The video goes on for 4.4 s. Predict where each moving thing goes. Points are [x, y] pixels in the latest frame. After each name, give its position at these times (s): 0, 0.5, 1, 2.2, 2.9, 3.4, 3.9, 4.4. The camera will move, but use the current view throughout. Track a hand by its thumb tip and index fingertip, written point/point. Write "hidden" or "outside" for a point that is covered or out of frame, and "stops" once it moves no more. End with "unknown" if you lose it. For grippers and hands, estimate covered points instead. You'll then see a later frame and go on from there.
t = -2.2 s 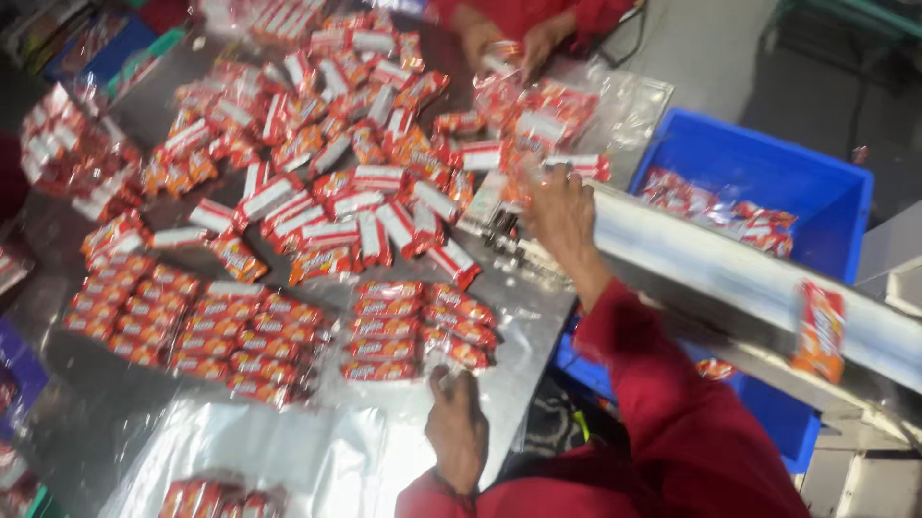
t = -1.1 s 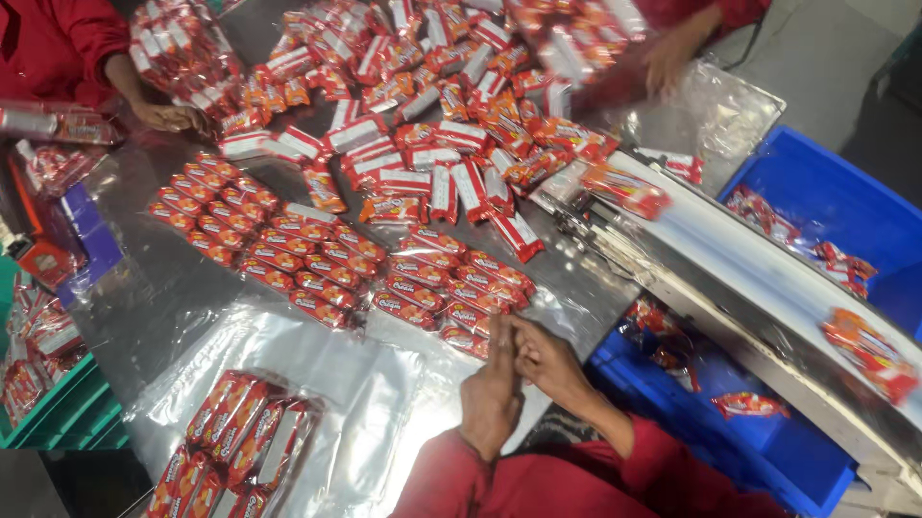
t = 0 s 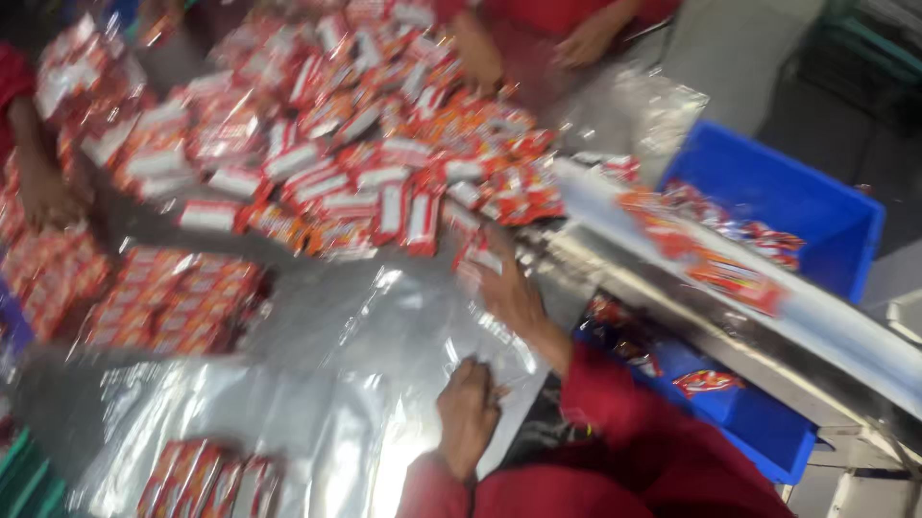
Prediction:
clear plastic bag for biscuit packets: [425, 331] [458, 330] [464, 329] [485, 330] [523, 301] [521, 295] [504, 289] [451, 288]
bunch of red-orange biscuit packets: [475, 252] [665, 192] [624, 192] [497, 329] [524, 290] [524, 290] [524, 290] [428, 259]
bunch of red-orange biscuit packets: hidden hidden hidden hidden [590, 144] [626, 182] [518, 337] [399, 303]
left hand: [494, 381]/[487, 363] [497, 397]/[484, 392] [496, 396]/[489, 396] [500, 412]/[514, 354] [513, 392]/[509, 339] [512, 390]/[514, 347] [508, 383]/[495, 327] [493, 375]/[494, 327]
right hand: [478, 282]/[475, 251] [623, 227]/[633, 192] [599, 229]/[625, 157] [495, 347]/[493, 303] [583, 176]/[582, 154] [606, 213]/[618, 172] [514, 345]/[517, 314] [457, 349]/[454, 311]

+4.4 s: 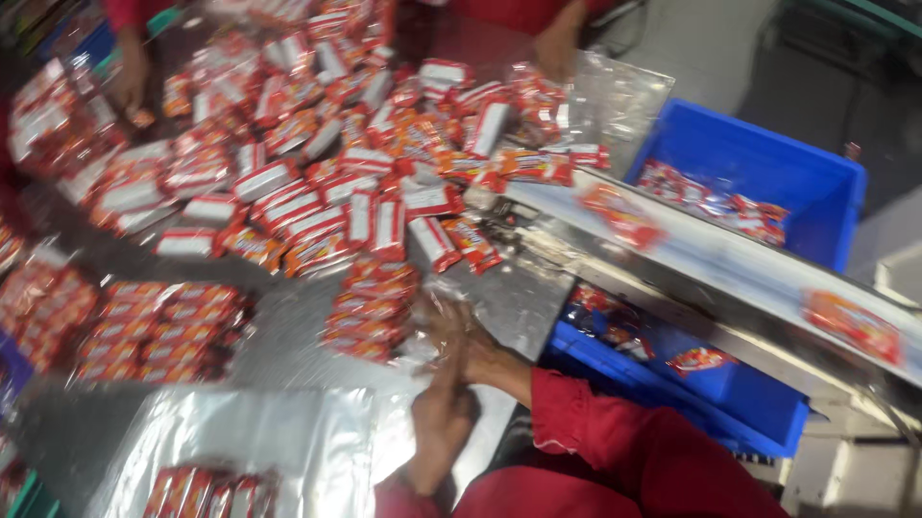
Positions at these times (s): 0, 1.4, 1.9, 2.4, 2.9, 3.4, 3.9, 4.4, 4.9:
clear plastic bag for biscuit packets: [396, 317] [408, 331] [394, 325] [398, 325] [360, 331] [225, 334] stops
bunch of red-orange biscuit packets: [377, 288] [359, 300] [359, 300] [359, 300] [359, 300] hidden hidden hidden hidden
bunch of red-orange biscuit packets: [360, 334] [347, 348] [347, 348] [347, 348] [347, 348] hidden hidden hidden hidden
bunch of red-orange biscuit packets: hidden [488, 362] [439, 319] [399, 323] [399, 323] hidden hidden hidden hidden
bunch of red-orange biscuit packets: hidden hidden [518, 173] [503, 229] [433, 373] hidden hidden hidden hidden
bunch of red-orange biscuit packets: hidden hidden hidden hidden [418, 253] [420, 246] [482, 286] [586, 204] [468, 286]
left hand: [465, 391]/[459, 344] [454, 402]/[441, 345] [450, 380]/[427, 337] [454, 402]/[440, 356] [429, 391]/[399, 341] [365, 452]/[344, 439] [354, 445]/[348, 441] [344, 438]/[334, 436] [358, 453]/[347, 455]
right hand: [428, 369]/[420, 332] [488, 382]/[467, 330] [525, 209]/[525, 170] [496, 257]/[490, 229] [461, 386]/[446, 331] [419, 280]/[410, 240] [504, 320]/[499, 288] [584, 243]/[593, 202] [491, 309]/[475, 260]

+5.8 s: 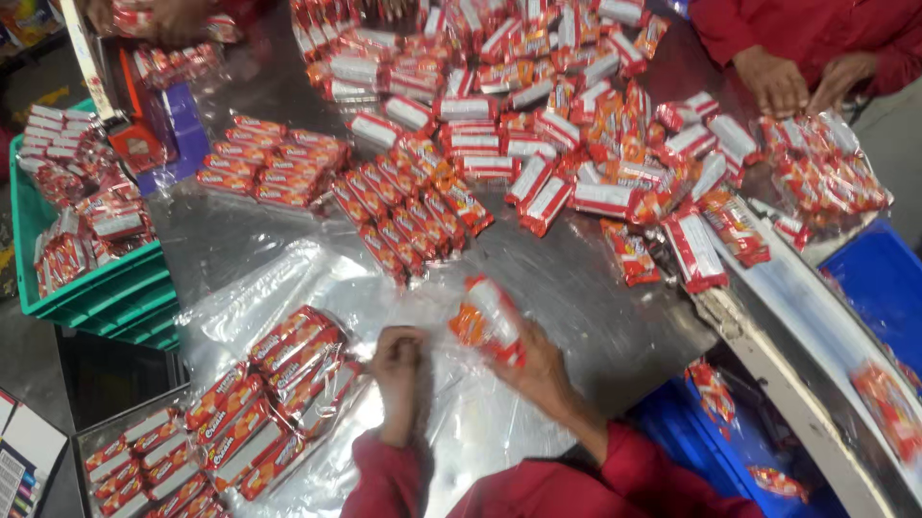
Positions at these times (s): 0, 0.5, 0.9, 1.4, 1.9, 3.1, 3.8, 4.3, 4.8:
clear plastic bag for biscuit packets: [425, 324] [496, 335] [564, 337] [602, 335] [606, 322] [580, 326] stops
bunch of red-orange biscuit packets: [490, 319] [486, 354] [630, 357] [639, 293] stops
bunch of red-orange biscuit packets: hidden hidden hidden outside [642, 374] [529, 319] stops
bunch of red-orange biscuit packets: hidden hidden hidden hidden hidden hidden [755, 272] [649, 384] [575, 322]
left hand: [419, 340]/[425, 335] [512, 408]/[529, 352] [557, 389]/[561, 368] [565, 394]/[569, 362] [586, 409]/[588, 350] [560, 407]/[590, 351] [562, 409]/[583, 355] [558, 404]/[572, 335] [576, 360]/[581, 318]
right hand: [490, 361]/[510, 300] [513, 369]/[508, 336] [570, 376]/[607, 326] [812, 329]/[848, 303] [588, 376]/[612, 347] [635, 209]/[674, 153] [759, 309]/[798, 272] [673, 406]/[650, 344] [639, 339]/[671, 310]

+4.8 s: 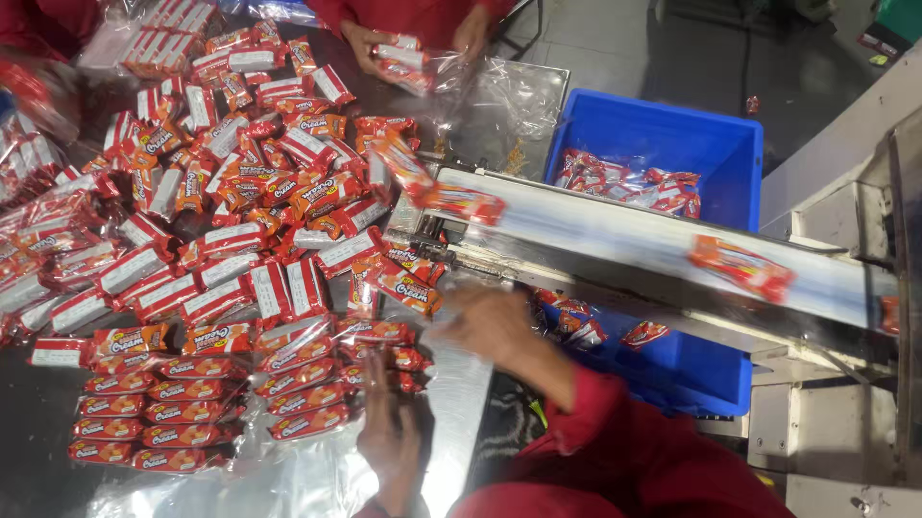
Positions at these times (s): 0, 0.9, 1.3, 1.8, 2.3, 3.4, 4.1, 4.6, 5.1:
clear plastic bag for biscuit packets: [339, 381] [344, 364] [307, 377] [95, 411] stops
clear plastic bag for biscuit packets: hidden hidden hidden [324, 469] [355, 438] [347, 430] [380, 412] [328, 417] [383, 374]
bunch of red-orange biscuit packets: [295, 360] [295, 360] [224, 373] hidden hidden hidden hidden hidden hidden
bunch of red-orange biscuit packets: [307, 411] [307, 411] [264, 409] hidden hidden hidden hidden hidden hidden
bunch of red-orange biscuit packets: [382, 357] [390, 342] [359, 345] hidden hidden hidden hidden hidden hidden
bunch of red-orange biscuit packets: hidden [430, 385] [369, 394] hidden hidden hidden hidden hidden hidden
bunch of red-orange biscuit packets: hidden hidden hidden [405, 302] [432, 333] [546, 201] [383, 376] [408, 397] [393, 363]
left hand: [397, 392]/[374, 355] [412, 416]/[380, 378] [421, 421]/[407, 363] [336, 486]/[329, 484] [383, 456]/[365, 455] [390, 454]/[386, 448] [402, 399]/[397, 385] [365, 419]/[331, 391] [439, 431]/[434, 384]
right hand: [434, 332]/[446, 286] [443, 407]/[434, 355] [430, 401]/[419, 364] [317, 362]/[282, 333] [447, 355]/[437, 324] [522, 222]/[529, 168] [405, 411]/[399, 341] [426, 395]/[400, 373] [412, 383]/[403, 322]

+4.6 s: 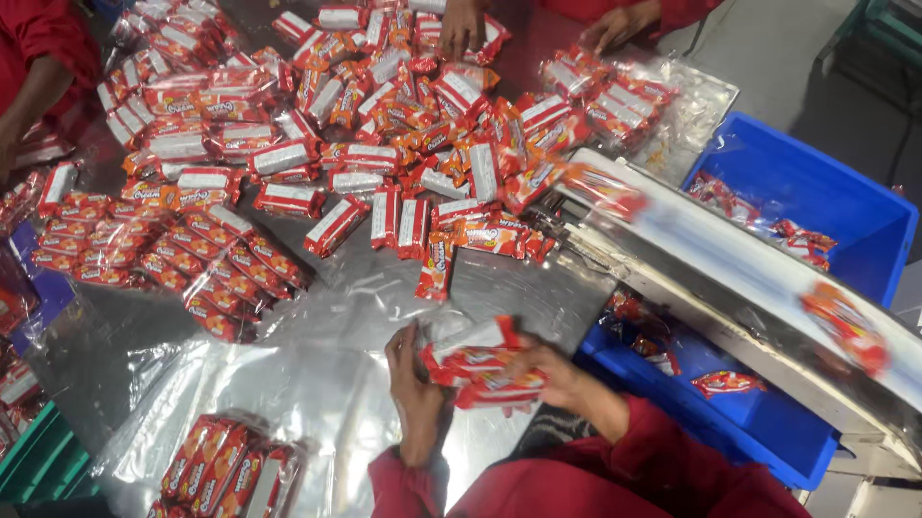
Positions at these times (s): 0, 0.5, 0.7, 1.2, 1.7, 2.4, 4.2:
clear plastic bag for biscuit packets: [411, 353] [492, 334] [496, 320] [504, 307] [494, 321] [467, 328] [491, 293]
bunch of red-orange biscuit packets: [483, 363] [477, 327] [481, 319] [489, 303] [489, 303] [447, 298] [440, 264]
bunch of red-orange biscuit packets: hidden hidden hidden [729, 229] [524, 356] [417, 335] [425, 311]
left hand: [441, 367]/[420, 330] [503, 405]/[516, 360] [491, 368]/[490, 353] [503, 382]/[504, 346] [499, 385]/[481, 335] [469, 402]/[475, 346] [491, 335]/[480, 291]
right hand: [505, 367]/[481, 338] [491, 352]/[501, 292] [516, 352]/[530, 311] [688, 261]/[705, 219] [514, 368]/[529, 324] [507, 411]/[495, 384] [620, 279]/[643, 241]

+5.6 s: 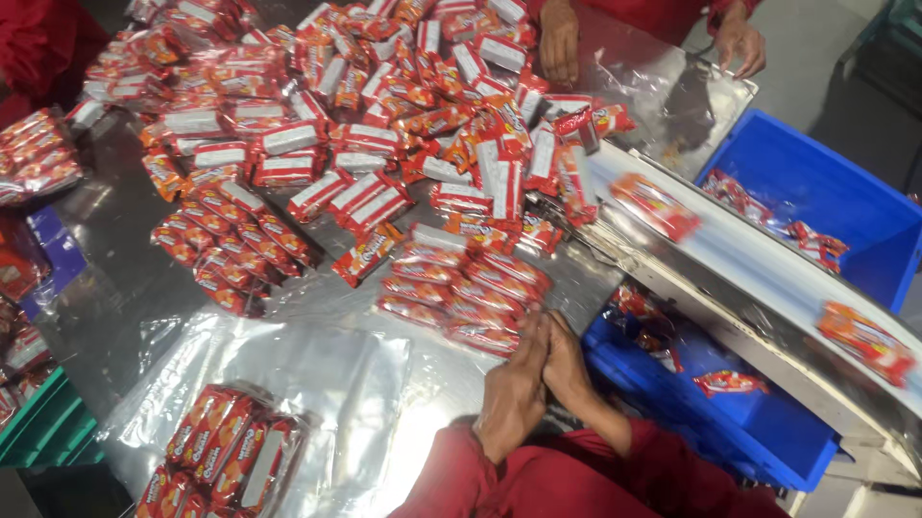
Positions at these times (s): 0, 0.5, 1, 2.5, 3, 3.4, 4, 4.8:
clear plastic bag for biscuit packets: [461, 292] [377, 270] stops
clear plastic bag for biscuit packets: hidden [414, 374] [445, 364] [430, 360] [469, 336] [504, 320] [517, 309] [503, 312]
bunch of red-orange biscuit packets: hidden hidden [502, 316] [495, 363] [488, 339] [515, 315] [520, 297] [520, 297]
bunch of red-orange biscuit packets: hidden hidden hidden hidden hidden hidden [779, 264] [550, 377]
left hand: [529, 380]/[537, 321] [485, 401]/[462, 392] [471, 394]/[464, 380] [441, 384]/[437, 370] [507, 433]/[510, 374] [521, 380]/[527, 357] [532, 387]/[531, 342] [544, 393]/[542, 334]
right hand: [532, 360]/[532, 328] [475, 271]/[466, 232] [538, 341]/[537, 318] [501, 380]/[487, 331] [499, 363]/[502, 314] [560, 358]/[571, 316] [748, 289]/[782, 249] [551, 404]/[550, 342]

